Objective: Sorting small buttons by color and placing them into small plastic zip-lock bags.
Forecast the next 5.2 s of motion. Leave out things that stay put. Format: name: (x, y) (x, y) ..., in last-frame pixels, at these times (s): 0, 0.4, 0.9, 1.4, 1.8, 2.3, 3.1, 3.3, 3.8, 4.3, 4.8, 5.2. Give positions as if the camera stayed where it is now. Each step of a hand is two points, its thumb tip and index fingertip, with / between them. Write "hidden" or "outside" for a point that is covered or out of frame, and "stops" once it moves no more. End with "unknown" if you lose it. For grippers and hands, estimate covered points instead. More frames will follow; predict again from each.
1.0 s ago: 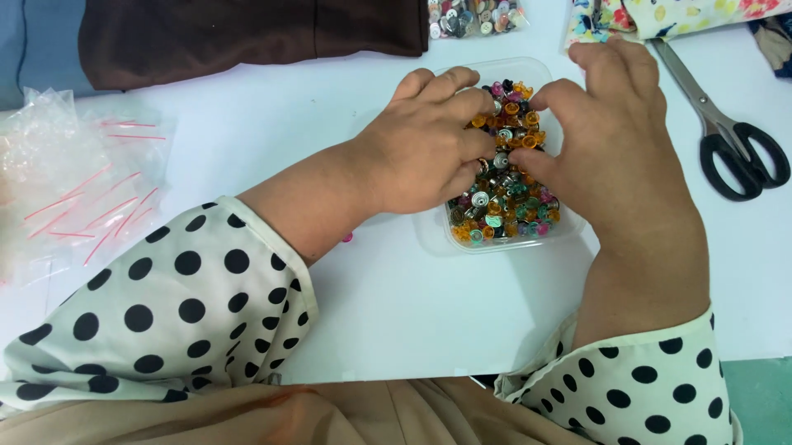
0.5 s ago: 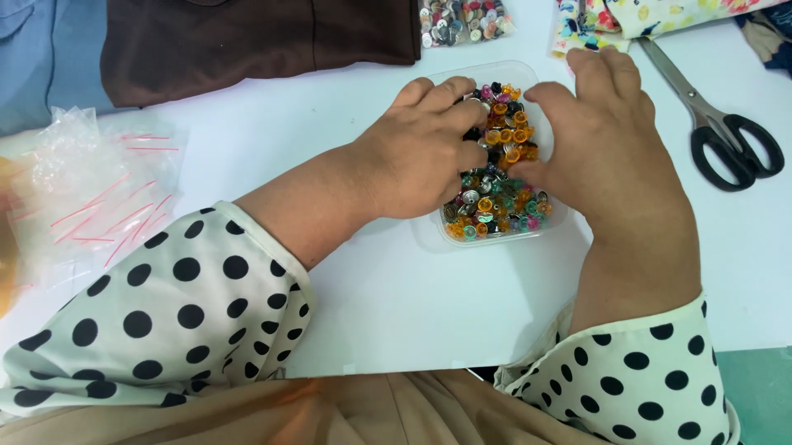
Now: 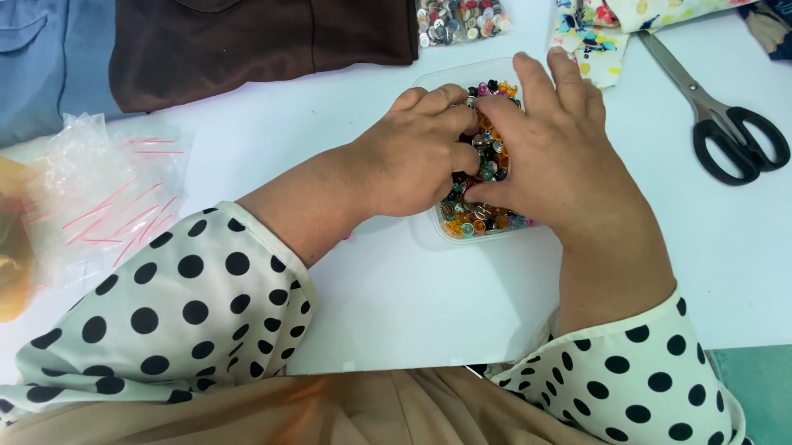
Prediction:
small pink button: hidden hidden hidden hidden hidden (373, 191) (265, 204) (267, 210) (274, 207) (280, 208) (257, 221) hidden
small pink button: hidden hidden hidden hidden hidden hidden hidden hidden (482, 149) (490, 153) (385, 196) (318, 254)
left hand: (447, 175)/(471, 178) (464, 182)/(477, 183) (486, 171)/(493, 165) (473, 164)/(481, 152) (462, 170)/(466, 161) (369, 189)/(371, 189) (268, 206)/(265, 201) (269, 210)/(268, 207) (275, 209)/(275, 205) (281, 211)/(280, 206) (259, 221)/(259, 218) (291, 253)/(297, 255)
right hand: (476, 199)/(485, 109) (518, 127)/(540, 74) (519, 123)/(539, 73) (563, 122)/(536, 141) (538, 133)/(512, 136) (511, 171)/(509, 159) (504, 146)/(502, 129) (500, 140)/(496, 126) (493, 138)/(484, 125) (499, 160)/(487, 139) (382, 192)/(385, 185) (319, 254)/(320, 244)

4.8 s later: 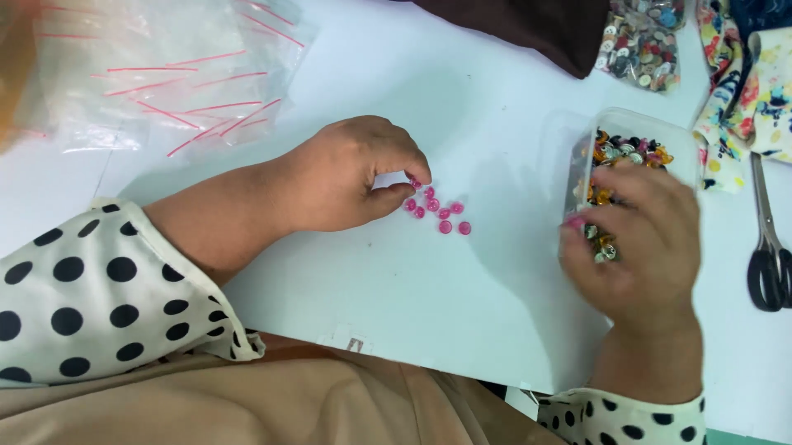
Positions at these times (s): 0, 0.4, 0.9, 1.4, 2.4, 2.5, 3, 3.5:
small pink button: (574, 224) (446, 239) (433, 235) hidden hidden hidden hidden hidden
left hand: (411, 184)/(424, 184) (408, 224)/(417, 230) (411, 231)/(420, 220) (559, 194)/(564, 182) (593, 132)/(586, 134) (590, 131)/(584, 133) (587, 134)/(587, 131) (600, 138)/(605, 142)
right hand: (570, 217)/(583, 214) (445, 239)/(456, 232) (438, 243)/(447, 228) (699, 160)/(704, 142) (608, 186)/(595, 175) (604, 186)/(596, 178) (610, 184)/(611, 176) (639, 174)/(639, 174)

